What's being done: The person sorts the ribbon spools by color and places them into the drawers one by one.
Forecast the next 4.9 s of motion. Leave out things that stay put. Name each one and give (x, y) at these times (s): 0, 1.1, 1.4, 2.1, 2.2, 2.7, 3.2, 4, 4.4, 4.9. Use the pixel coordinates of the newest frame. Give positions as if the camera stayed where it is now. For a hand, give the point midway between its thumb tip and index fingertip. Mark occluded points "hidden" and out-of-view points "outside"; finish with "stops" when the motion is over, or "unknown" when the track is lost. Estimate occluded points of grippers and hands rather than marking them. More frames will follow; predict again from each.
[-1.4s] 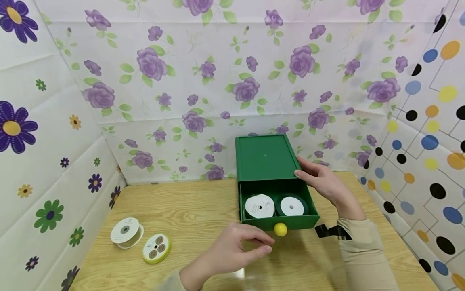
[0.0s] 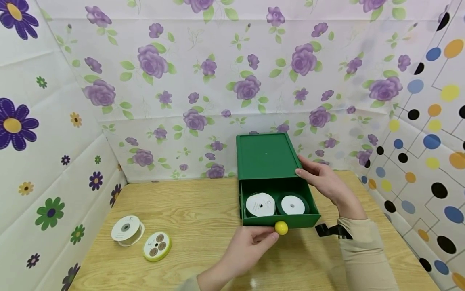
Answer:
green top drawer with yellow knob: (280, 220) (279, 217) (279, 213) (277, 205) (277, 204) (276, 198) (274, 194) (273, 189) stops
left hand: (276, 232) (280, 229) (279, 225) (278, 215) (278, 214) (276, 207) (275, 201) (273, 196) (273, 193) (272, 192)

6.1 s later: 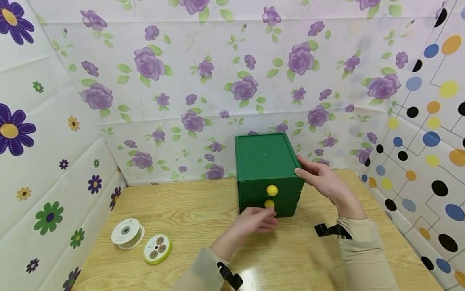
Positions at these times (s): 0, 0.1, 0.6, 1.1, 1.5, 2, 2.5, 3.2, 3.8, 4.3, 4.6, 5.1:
green middle drawer with yellow knob: (270, 201) (270, 201) (269, 202) (271, 208) (273, 214) (276, 222) (277, 227) (278, 231) stops
left hand: (272, 210) (271, 209) (269, 203) (272, 210) (274, 218) (275, 227) (276, 233) (277, 239) (275, 251) (238, 244) (203, 230) (176, 237)

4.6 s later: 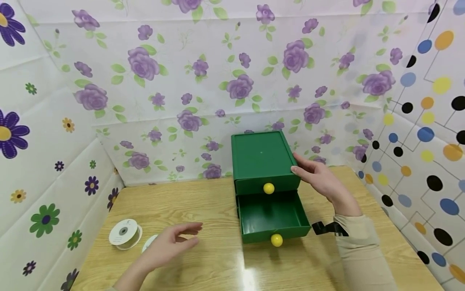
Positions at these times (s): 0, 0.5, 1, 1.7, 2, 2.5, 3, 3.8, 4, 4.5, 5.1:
yellow ribbon spool: (152, 244) (152, 244) (152, 244) (156, 248) (156, 249) (158, 248) (161, 246) (163, 246) (163, 245) (181, 234) (231, 215)
left hand: (200, 229) (173, 237) (167, 247) (163, 247) (164, 246) (166, 245) (170, 243) (171, 242) (171, 241) (189, 228) (239, 213)

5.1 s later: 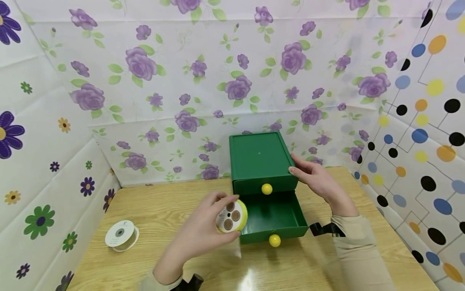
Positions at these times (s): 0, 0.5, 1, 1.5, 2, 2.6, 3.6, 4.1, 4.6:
yellow ribbon spool: (230, 215) (258, 213) (264, 212) (270, 213) (274, 212) (273, 216) stops
left hand: (238, 213) (265, 212) (268, 210) (274, 212) (277, 211) (274, 215) (274, 215) (272, 211) (273, 209)

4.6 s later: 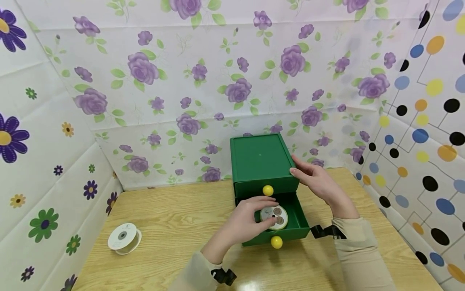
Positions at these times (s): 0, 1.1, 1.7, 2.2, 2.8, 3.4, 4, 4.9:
green middle drawer with yellow knob: (275, 233) (275, 233) (275, 233) (275, 233) (275, 233) (273, 231) (270, 218) (267, 206)
yellow ribbon spool: (274, 217) (274, 217) (274, 217) (274, 217) (274, 217) (272, 215) (270, 205) (267, 199)
left hand: (274, 210) (283, 258) (282, 265) (281, 252) (281, 244) (279, 241) (276, 225) (272, 211)

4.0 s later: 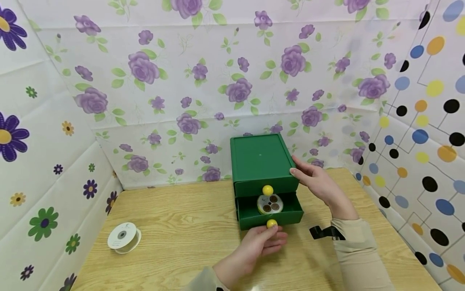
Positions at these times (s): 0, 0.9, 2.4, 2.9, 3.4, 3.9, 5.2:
green middle drawer with yellow knob: (270, 218) (267, 206) (266, 202) stops
left hand: (276, 225) (272, 211) (269, 205) (270, 211) (264, 219) (262, 214) (263, 215)

